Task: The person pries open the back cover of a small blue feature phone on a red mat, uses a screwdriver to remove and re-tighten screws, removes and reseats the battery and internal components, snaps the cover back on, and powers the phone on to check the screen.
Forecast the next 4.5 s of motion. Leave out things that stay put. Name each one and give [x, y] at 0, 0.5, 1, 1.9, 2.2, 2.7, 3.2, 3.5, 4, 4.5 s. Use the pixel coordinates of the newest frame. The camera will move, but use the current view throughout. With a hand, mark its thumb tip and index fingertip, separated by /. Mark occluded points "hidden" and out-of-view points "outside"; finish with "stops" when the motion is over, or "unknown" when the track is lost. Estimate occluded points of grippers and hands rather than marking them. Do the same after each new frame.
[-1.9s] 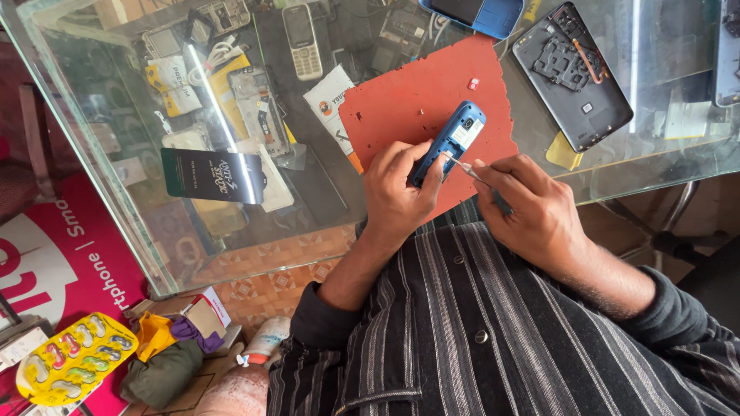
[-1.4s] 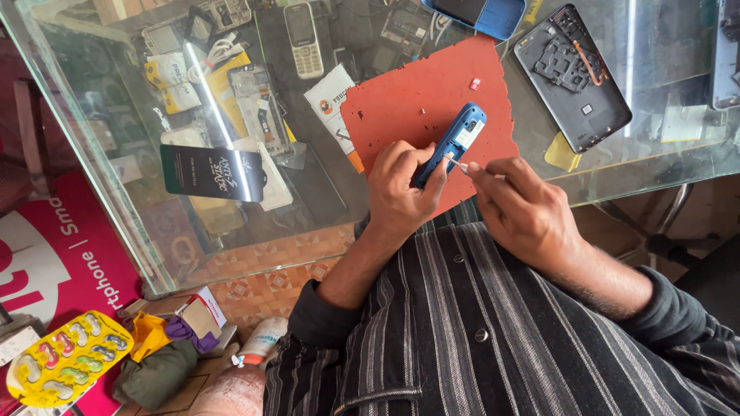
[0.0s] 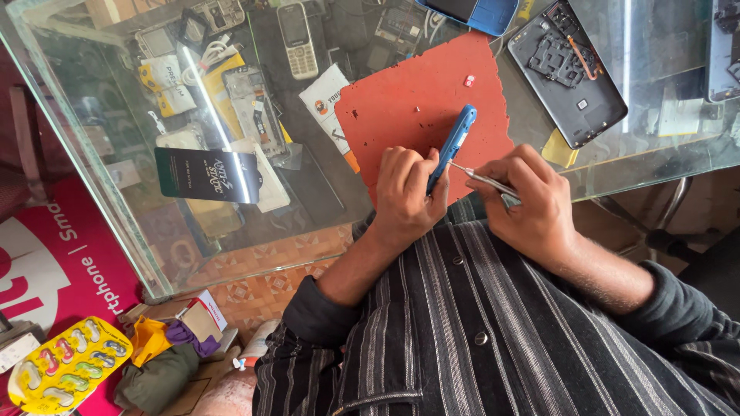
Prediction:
small blue feature phone: [453, 146] [428, 147] [384, 174] [413, 169] [423, 175] [428, 175] [436, 182] stops
small silver screwdriver: [486, 180] [462, 168] [430, 106] [469, 138] [461, 187] [451, 191] [484, 161] [476, 184] stops
left hand: [443, 160]/[435, 161] [422, 161]/[408, 154] [374, 183]/[362, 146] [426, 171]/[415, 139] [437, 175]/[426, 134] [444, 181]/[430, 135] [449, 175]/[444, 132] [447, 174]/[446, 137] stops
right hand: [473, 180]/[485, 175] [467, 177]/[475, 185] [435, 114]/[432, 104] [465, 141]/[463, 132] [452, 168]/[454, 159] [462, 173]/[452, 162] [499, 170]/[490, 150] [492, 187]/[483, 176] stops

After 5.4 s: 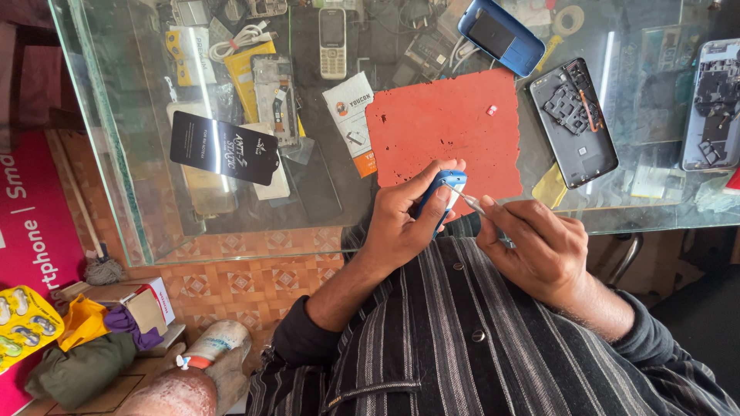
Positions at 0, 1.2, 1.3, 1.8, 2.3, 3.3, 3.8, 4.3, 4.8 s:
small blue feature phone: [441, 194] [431, 189] [431, 189] [440, 186] [444, 191] [444, 190] [441, 195] [447, 233] [458, 251]
small silver screwdriver: [476, 205] [470, 198] [468, 196] [477, 202] [481, 207] [463, 207] [500, 203] [504, 231] [519, 272]
left hand: [446, 189]/[454, 158] [445, 188]/[439, 157] [444, 188]/[439, 156] [450, 189]/[443, 155] [442, 200]/[443, 160] [443, 200]/[439, 161] [449, 208]/[447, 171] [456, 241]/[445, 216] [466, 256]/[460, 232]
right hand: [490, 210]/[488, 198] [479, 209]/[477, 194] [475, 205]/[475, 194] [471, 206]/[479, 195] [473, 209]/[487, 198] [474, 210]/[469, 231] [474, 213]/[491, 191] [457, 238]/[464, 214] [472, 244]/[474, 231]

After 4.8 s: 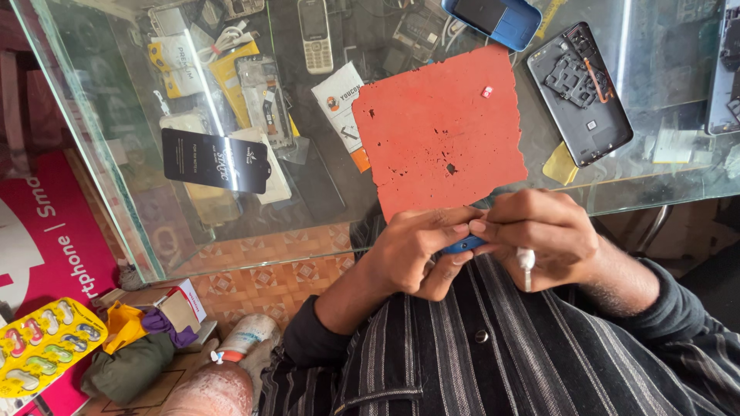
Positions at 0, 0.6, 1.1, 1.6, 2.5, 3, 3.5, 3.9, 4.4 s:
small blue feature phone: [462, 244] [421, 160] [430, 158] [432, 162] [432, 175] [442, 196] [445, 203] [445, 203] [452, 180]
small silver screwdriver: [526, 263] [458, 167] [459, 170] [464, 181] [506, 150] [534, 130] [550, 111] stops
tiny pink SIM card: [487, 91] [487, 91] [487, 91] [487, 91] [488, 89] [501, 116] [520, 156] [522, 175] [500, 197]
left hand: [471, 248]/[462, 225] [430, 158]/[426, 136] [437, 161]/[429, 135] [435, 173]/[423, 136] [427, 210]/[413, 120] [438, 236]/[412, 127] [430, 245]/[421, 125] [419, 238]/[431, 121] [447, 218]/[445, 131]
right hand: [478, 235]/[477, 222] [472, 181]/[465, 161] [482, 184]/[469, 164] [478, 172]/[470, 199] [490, 96]/[496, 86] [499, 111]/[500, 100] [537, 149]/[532, 141] [535, 175]/[541, 166] [512, 197]/[516, 183]

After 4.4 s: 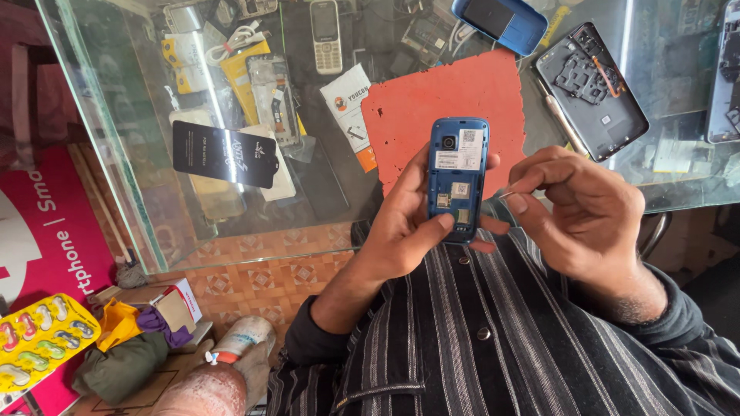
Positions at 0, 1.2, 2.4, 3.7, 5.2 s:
small blue feature phone: [457, 180] [467, 194] [479, 200] [459, 177] [483, 212]
tiny pink SIM card: [505, 194] [525, 197] [521, 185] [523, 179] hidden
left hand: [452, 217]/[451, 132] [403, 220]/[461, 141] [441, 258]/[466, 171] [431, 174]/[458, 147] [487, 256]/[481, 234]
right hand: [516, 198]/[520, 184] [537, 196]/[541, 198] [532, 184]/[528, 183] [533, 189]/[530, 177] [496, 245]/[503, 222]

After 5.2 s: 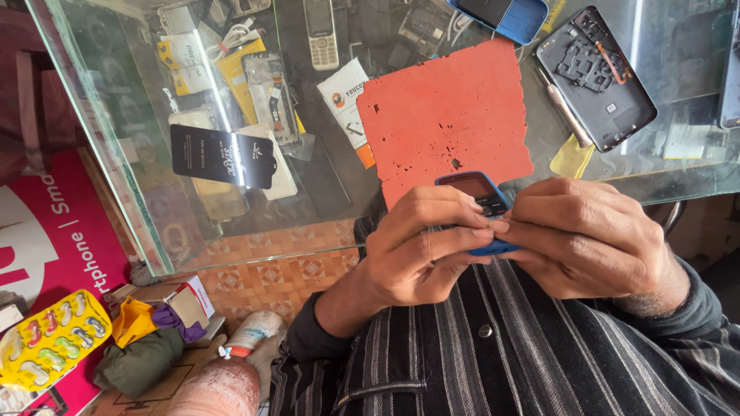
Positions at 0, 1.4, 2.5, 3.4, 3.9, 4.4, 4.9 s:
small blue feature phone: [482, 208] [481, 230] [477, 226] [459, 182] [462, 168] [465, 171] [468, 172]
tiny pink SIM card: hidden hidden [538, 207] [499, 178] [492, 176] [482, 186] [479, 176]
left hand: [488, 253]/[480, 232] [480, 253]/[479, 247] [453, 216]/[479, 197] [431, 180]/[451, 130] [456, 189]/[449, 130] [459, 201]/[449, 135] [461, 207]/[452, 151]
right hand: [496, 241]/[503, 219] [489, 256]/[507, 235] [550, 193]/[552, 191] [509, 180]/[507, 165] [505, 184]/[505, 166] [487, 185]/[496, 185] [483, 187]/[484, 179]

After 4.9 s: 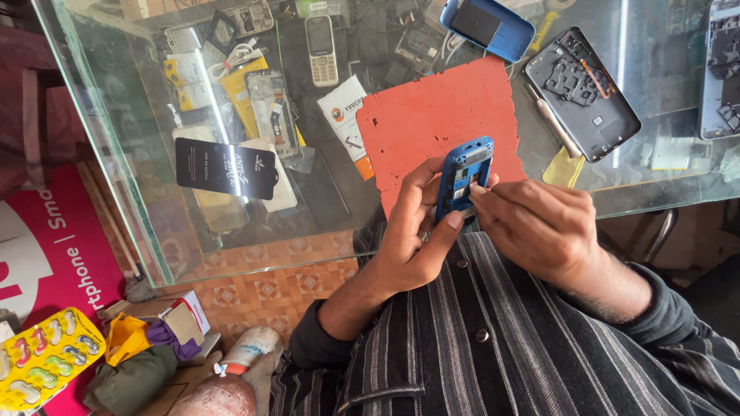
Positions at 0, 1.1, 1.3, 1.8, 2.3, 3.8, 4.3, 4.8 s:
small blue feature phone: [464, 183] [459, 186] [459, 187] [452, 185] [451, 181] [415, 150] [409, 141] [431, 141]
blue phone back cover: [488, 27] [488, 27] [488, 27] [488, 27] [488, 27] [477, 16] [491, 24] [491, 24]
black phone battery: [475, 23] [475, 23] [475, 23] [475, 23] [475, 23] [474, 19] [489, 117] [426, 169]
left hand: [458, 217]/[448, 163] [456, 212]/[445, 153] [455, 216]/[443, 156] [448, 200]/[439, 148] [450, 205]/[443, 151] [418, 167]/[393, 141] [373, 118]/[418, 107] [404, 115]/[450, 113]
right hand: [478, 197]/[479, 189] [477, 199]/[475, 184] [480, 204]/[476, 190] [474, 193]/[484, 185] [464, 197]/[475, 190] [477, 40]/[488, 7] [493, 117]/[485, 105] [447, 159]/[447, 147]

